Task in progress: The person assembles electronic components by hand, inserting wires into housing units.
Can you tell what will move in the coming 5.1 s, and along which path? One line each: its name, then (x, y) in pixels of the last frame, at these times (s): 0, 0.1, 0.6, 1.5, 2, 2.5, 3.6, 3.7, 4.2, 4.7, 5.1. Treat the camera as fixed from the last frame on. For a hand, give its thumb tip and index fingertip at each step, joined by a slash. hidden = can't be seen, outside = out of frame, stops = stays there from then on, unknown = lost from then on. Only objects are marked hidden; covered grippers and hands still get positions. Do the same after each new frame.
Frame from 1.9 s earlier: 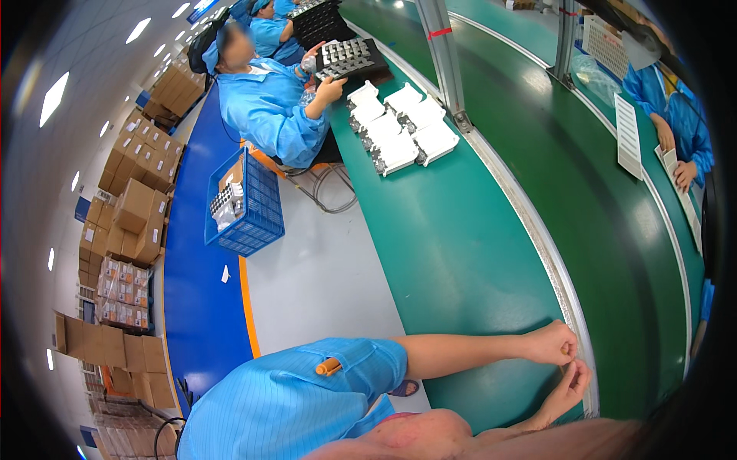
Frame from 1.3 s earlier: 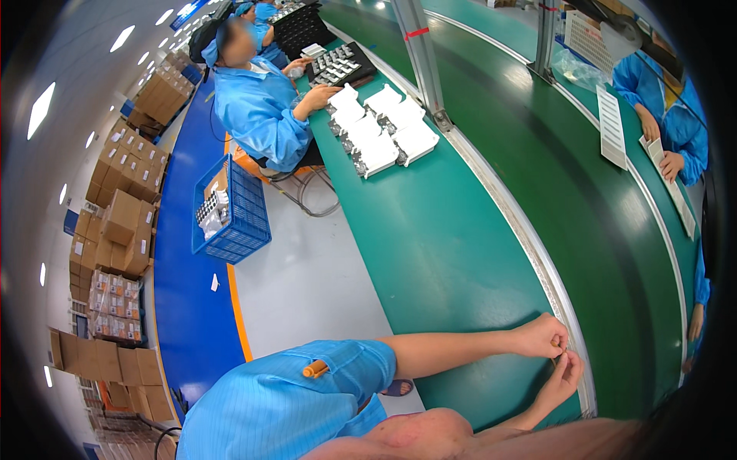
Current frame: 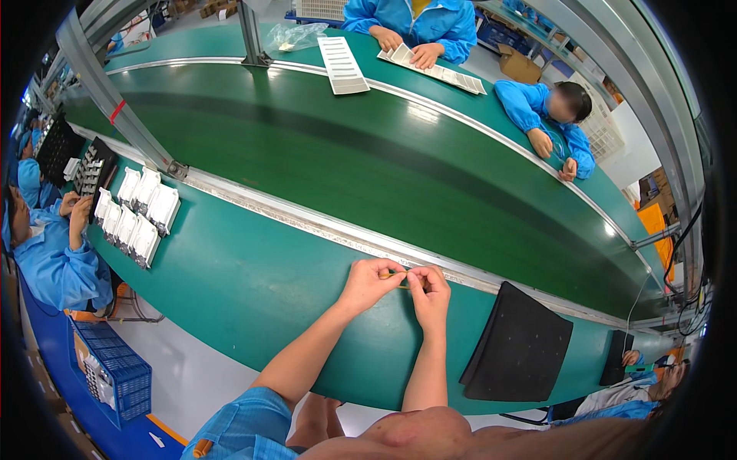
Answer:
right hand: (411, 276)/(413, 275) (410, 276)/(412, 275) (409, 276)/(411, 275) (412, 276)/(414, 276) (407, 276)/(408, 276) (405, 279)/(407, 279) (402, 283)/(406, 282) stops

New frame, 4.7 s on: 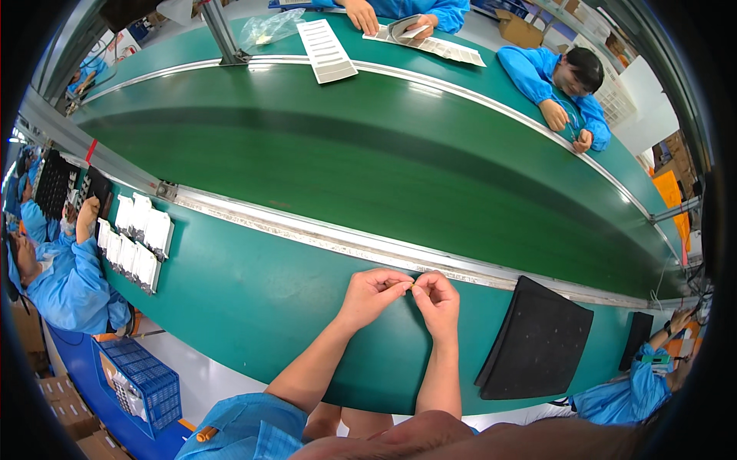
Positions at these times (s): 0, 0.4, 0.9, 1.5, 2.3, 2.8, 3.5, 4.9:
yellow rubber band: (412, 285) (411, 286) (412, 286) (408, 280) (396, 266) (403, 265) (406, 261) (400, 260)
left hand: (405, 286)/(409, 280) (404, 285)/(408, 280) (406, 287)/(409, 282) (403, 284)/(406, 279) (394, 259)/(396, 256) stops
right hand: (413, 291)/(418, 287) (412, 291)/(417, 288) (413, 289)/(418, 287) (411, 285)/(415, 283) (400, 269)/(403, 267) (405, 265)/(408, 264) stops

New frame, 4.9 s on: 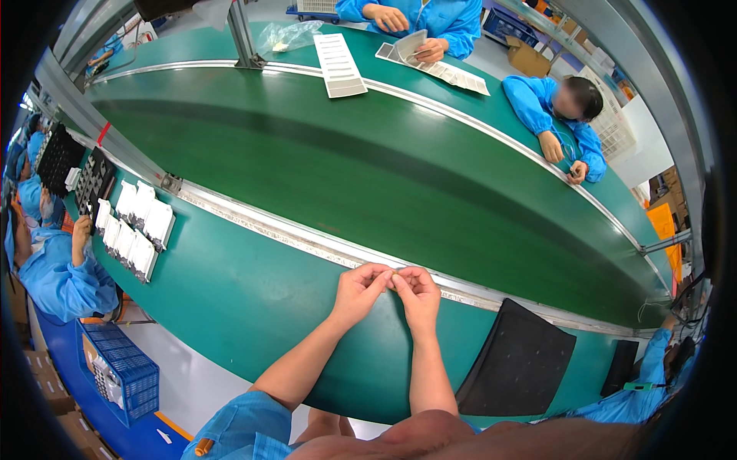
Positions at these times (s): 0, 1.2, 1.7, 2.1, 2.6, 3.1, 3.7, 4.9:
yellow rubber band: (393, 274) (393, 280) (397, 277) (396, 279) (392, 283) (389, 283) hidden (390, 299)
left hand: (388, 274)/(393, 273) (383, 268)/(384, 272) (389, 274)/(393, 275) (395, 282)/(396, 277) (386, 275)/(383, 275) (384, 280)/(378, 277) (389, 285)/(389, 283) (388, 271)/(385, 272)

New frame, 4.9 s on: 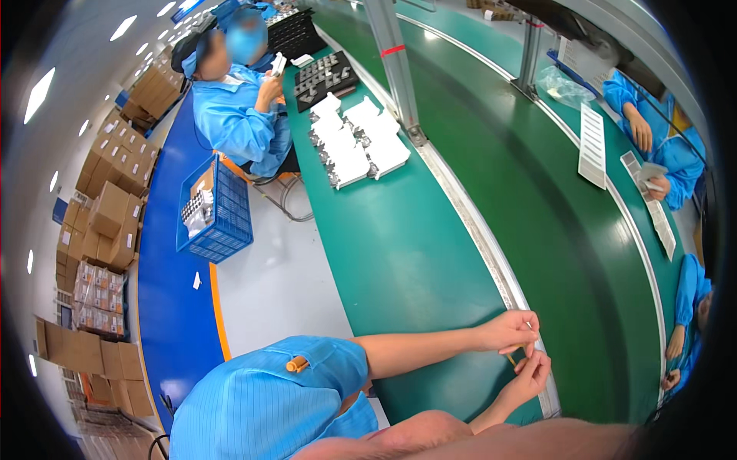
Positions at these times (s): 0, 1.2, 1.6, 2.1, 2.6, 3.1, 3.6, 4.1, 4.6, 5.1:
yellow rubber band: (514, 359) (523, 362) (526, 353) (520, 358) (520, 361) (521, 364) (519, 363) (518, 352) (528, 355) (536, 343)
left hand: (534, 338)/(531, 337) (529, 350)/(534, 352) (530, 333)/(535, 330) (527, 347)/(531, 347) (521, 351)/(524, 349) (524, 356)/(528, 356) (520, 357)/(525, 357) (524, 337)/(530, 333) (523, 335)/(531, 330) (529, 309)/(540, 297)
right hand: (538, 356)/(530, 359) (535, 357)/(534, 359) (542, 358)/(540, 357) (534, 356)/(534, 356) (525, 354)/(528, 355) (534, 360)/(535, 351) (528, 360)/(527, 355) (526, 355)/(528, 344) (549, 368)/(554, 358) (559, 374)/(570, 361)

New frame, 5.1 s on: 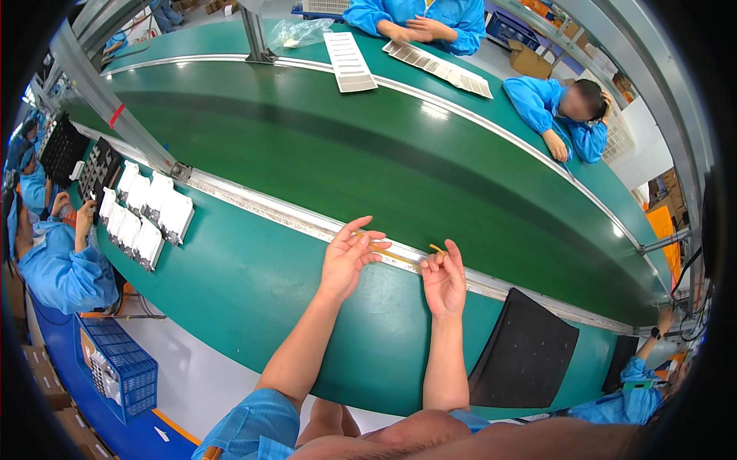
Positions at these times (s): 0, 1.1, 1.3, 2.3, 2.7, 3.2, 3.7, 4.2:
yellow rubber band: (401, 255) (412, 268) (407, 263) (407, 272) (412, 273) (397, 268) (400, 272) (406, 265)
left hand: (366, 238)/(369, 219) (406, 264)/(408, 259) (406, 267)/(409, 263) (400, 264)/(405, 263) (400, 272)/(400, 271) (389, 262)/(384, 262) (391, 262)/(389, 261) (404, 261)/(401, 261)
right hand: (448, 259)/(448, 241) (415, 268)/(417, 262) (414, 263)/(415, 259) (417, 265)/(416, 260) (429, 261)/(429, 254) (398, 282)/(400, 276) (412, 267)/(412, 258) (418, 253)/(407, 258)

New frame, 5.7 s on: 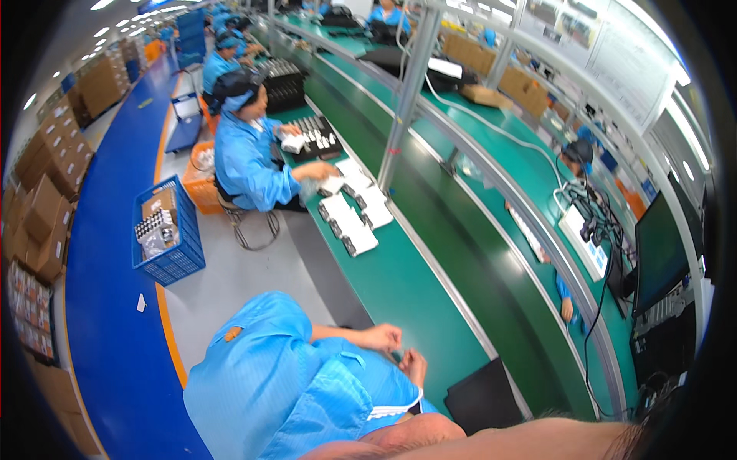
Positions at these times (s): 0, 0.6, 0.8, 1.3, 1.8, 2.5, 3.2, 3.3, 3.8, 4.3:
yellow rubber band: (400, 355) (405, 311) (416, 303) (416, 306) (411, 294) (416, 286) (415, 289) (416, 289) (402, 293) (406, 294)
left hand: (399, 348)/(397, 347) (402, 305)/(402, 304) (410, 294)/(411, 294) (410, 297)/(415, 294) (405, 296)/(408, 301) (409, 301)/(408, 305) (410, 292)/(415, 297) (410, 288)/(416, 294) (406, 287)/(408, 287) (405, 292)/(407, 292)
right hand: (411, 351)/(408, 355) (409, 313)/(406, 309) (430, 310)/(427, 306) (435, 299)/(436, 293) (417, 295)/(421, 291) (425, 287)/(427, 282) (424, 294)/(424, 295) (427, 293)/(428, 294) (403, 303)/(405, 302) (409, 301)/(408, 300)

